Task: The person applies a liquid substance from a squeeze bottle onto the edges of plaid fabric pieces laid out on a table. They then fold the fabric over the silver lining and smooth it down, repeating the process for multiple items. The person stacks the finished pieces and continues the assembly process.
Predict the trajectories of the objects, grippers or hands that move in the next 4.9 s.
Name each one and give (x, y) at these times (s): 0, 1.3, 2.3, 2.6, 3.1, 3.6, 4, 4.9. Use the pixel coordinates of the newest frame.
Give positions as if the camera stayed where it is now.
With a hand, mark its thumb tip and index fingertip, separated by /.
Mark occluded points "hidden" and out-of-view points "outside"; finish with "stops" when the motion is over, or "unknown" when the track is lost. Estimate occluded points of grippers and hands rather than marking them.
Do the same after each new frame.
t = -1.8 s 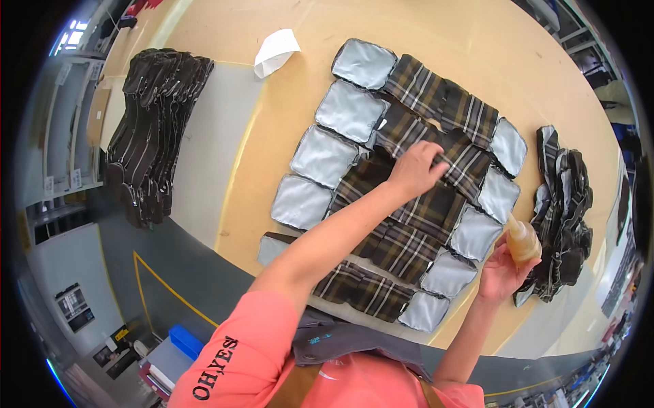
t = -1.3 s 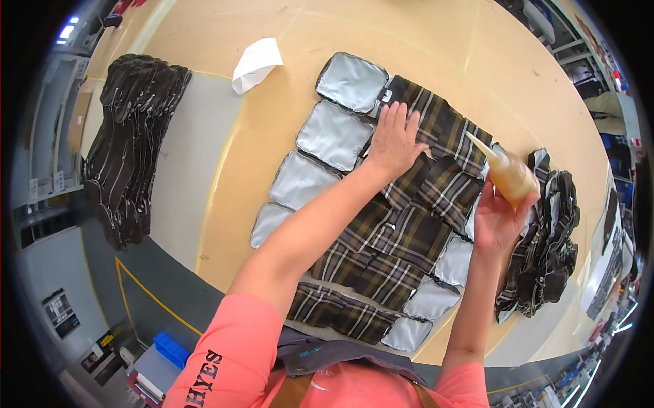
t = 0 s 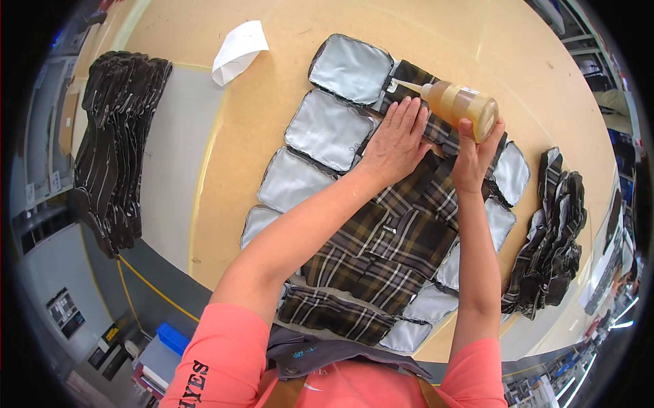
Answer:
squeeze bottle of amber liquid: (462, 107) (473, 162) (439, 176) (436, 176) (442, 172) (508, 196) (481, 228) (397, 230)
left hand: (427, 147)/(423, 110) (412, 208)/(406, 172) (408, 211)/(401, 173) unknown
right hand: (465, 117)/(483, 104) (497, 179)/(490, 153) (449, 191)/(464, 164) (440, 194)/(461, 162) (447, 190)/(465, 161) (529, 220)/(510, 184) (510, 253)/(495, 215) (392, 254)/(423, 212)

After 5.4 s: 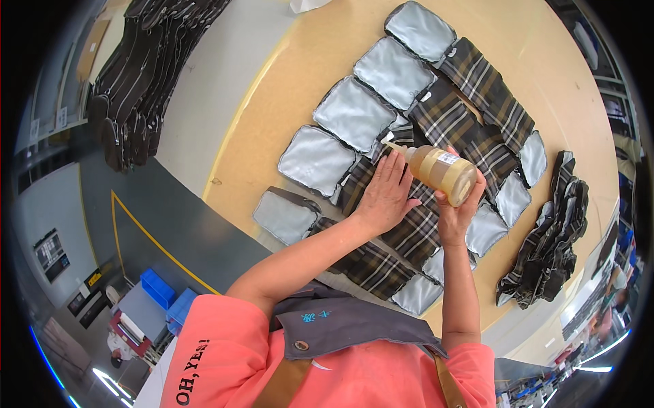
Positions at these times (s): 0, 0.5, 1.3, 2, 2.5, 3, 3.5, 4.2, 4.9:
squeeze bottle of amber liquid: (442, 171) (496, 175) (408, 203) (405, 209) (465, 199) (398, 263) (353, 269) (357, 271) (474, 309)
left hand: (417, 203)/(410, 164) (393, 209)/(391, 172) (391, 233)/(384, 202) (391, 232)/(384, 202) (371, 253)/(361, 221) (352, 272)/(345, 242) (351, 274)/(345, 248) (352, 275)/(345, 249) (331, 347)/(342, 338)
right hand: (434, 189)/(468, 162) (520, 197)/(505, 165) (408, 220)/(435, 188) (403, 227)/(432, 192) (491, 217)/(471, 185) (420, 280)/(427, 245) (353, 281)/(384, 251) (354, 284)/(386, 255) (489, 309)/(482, 292)

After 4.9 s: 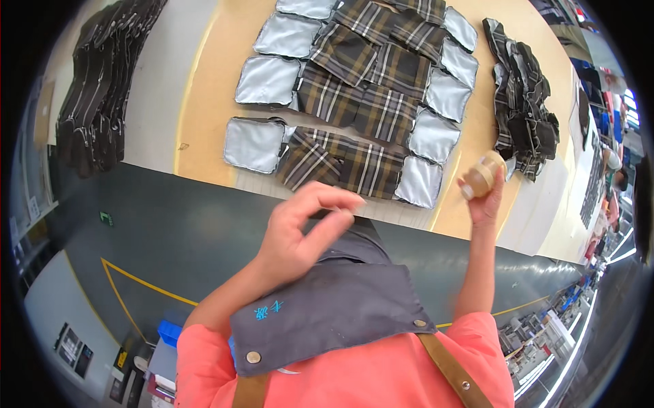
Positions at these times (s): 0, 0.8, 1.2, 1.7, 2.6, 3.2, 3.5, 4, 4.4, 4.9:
squeeze bottle of amber liquid: (482, 175) (487, 203) stops
left hand: (344, 226)/(352, 209) (350, 218)/(341, 195) (314, 179)/(316, 169) (238, 138)/(237, 137) (343, 121)/(347, 110) (233, 90)/(240, 88) (249, 76)/(247, 70) (356, 80)/(350, 65) (342, 71)/(344, 61) (268, 39)/(261, 38)
right hand: (497, 169)/(481, 161) (353, 178)/(362, 169) (362, 174)/(367, 169) (444, 186)/(444, 184) (354, 121)/(362, 115) (455, 157)/(452, 154) (451, 143)/(453, 141) (382, 83)/(395, 80) (396, 81)/(399, 81) (463, 113)/(466, 111)

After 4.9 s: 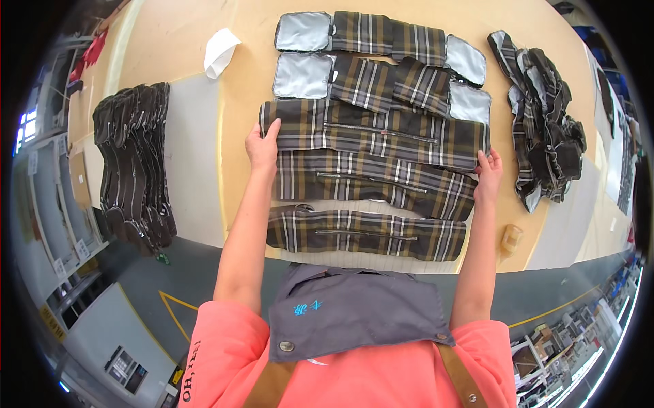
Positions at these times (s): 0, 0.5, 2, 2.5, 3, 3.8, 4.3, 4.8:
left hand: (280, 121)/(274, 118) (383, 113)/(376, 89) (374, 59)/(377, 49) (283, 31)/(289, 31) (271, 36)/(257, 32) (337, 99)/(322, 62) (333, 180)/(334, 149) (295, 173)/(271, 150)
right hand: (482, 154)/(486, 149) (413, 107)/(411, 79) (410, 66)/(410, 58) (493, 77)/(486, 75) (489, 70)/(495, 66) (434, 118)/(453, 87) (420, 191)/(436, 161) (459, 189)/(480, 176)

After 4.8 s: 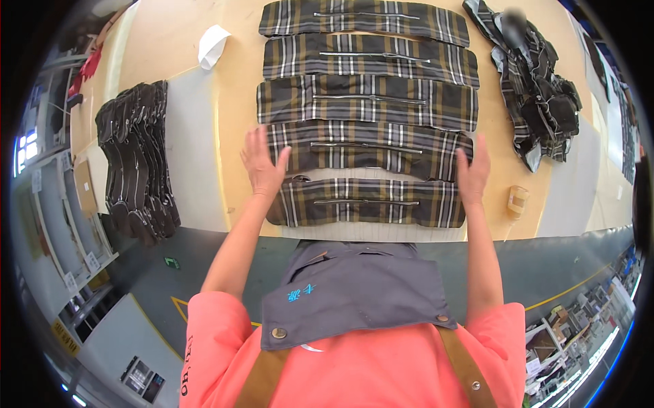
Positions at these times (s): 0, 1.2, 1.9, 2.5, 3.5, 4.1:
plaid fabric piece with silver lining: (368, 148) (366, 194) (370, 102) (378, 58) (367, 18) (370, 4)
plaid fabric piece with silver lining: (368, 100) (368, 100) (371, 126) hidden hidden hidden
plaid fabric piece with silver lining: (372, 57) (372, 57) (372, 57) (378, 82) hidden hidden
plaid fabric piece with silver lining: (366, 18) (366, 18) (366, 18) (366, 18) (368, 43) hidden
left hand: (290, 150)/(265, 129) (281, 196)/(276, 188) (276, 105)/(263, 102) (277, 60)/(272, 62) (274, 19)/(242, 9) (430, 34)/(432, 12)
right hand: (457, 151)/(476, 136) (462, 195)/(466, 186) (465, 108)/(470, 104) (479, 69)/(481, 67) (464, 27)/(469, 30) (470, 11)/(467, 17)

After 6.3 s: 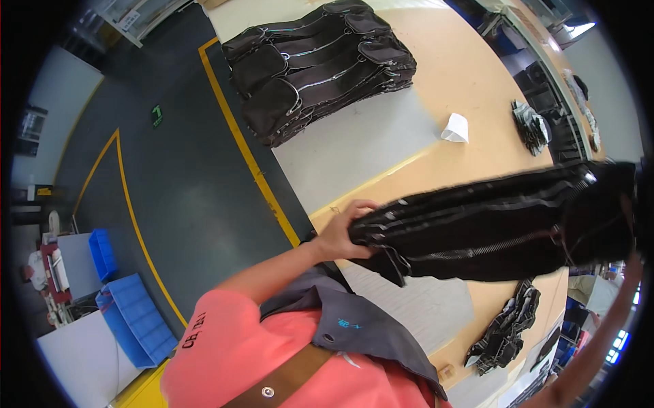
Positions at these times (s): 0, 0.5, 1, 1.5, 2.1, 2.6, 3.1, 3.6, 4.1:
plaid fabric piece with silver lining: (496, 237) (349, 144) (338, 133) (348, 123) stops
plaid fabric piece with silver lining: hidden hidden hidden (525, 299) (520, 324) (560, 337) (511, 314) (400, 281) (395, 286)
left hand: (365, 253)/(366, 203) (284, 175)/(279, 173) (275, 172)/(267, 165) (266, 202)/(267, 206) (386, 252)/(383, 254) (421, 275)/(419, 271) (531, 370)/(534, 358) (371, 233)/(363, 210) (349, 223)/(351, 216)
right hand: (599, 164)/(606, 144) (424, 98)/(425, 92) (405, 100)/(419, 96) (453, 191)/(466, 184) (487, 327)/(492, 329) (549, 342)/(551, 339) (516, 349)/(528, 336) (442, 336)/(443, 337) (428, 333)/(432, 331)

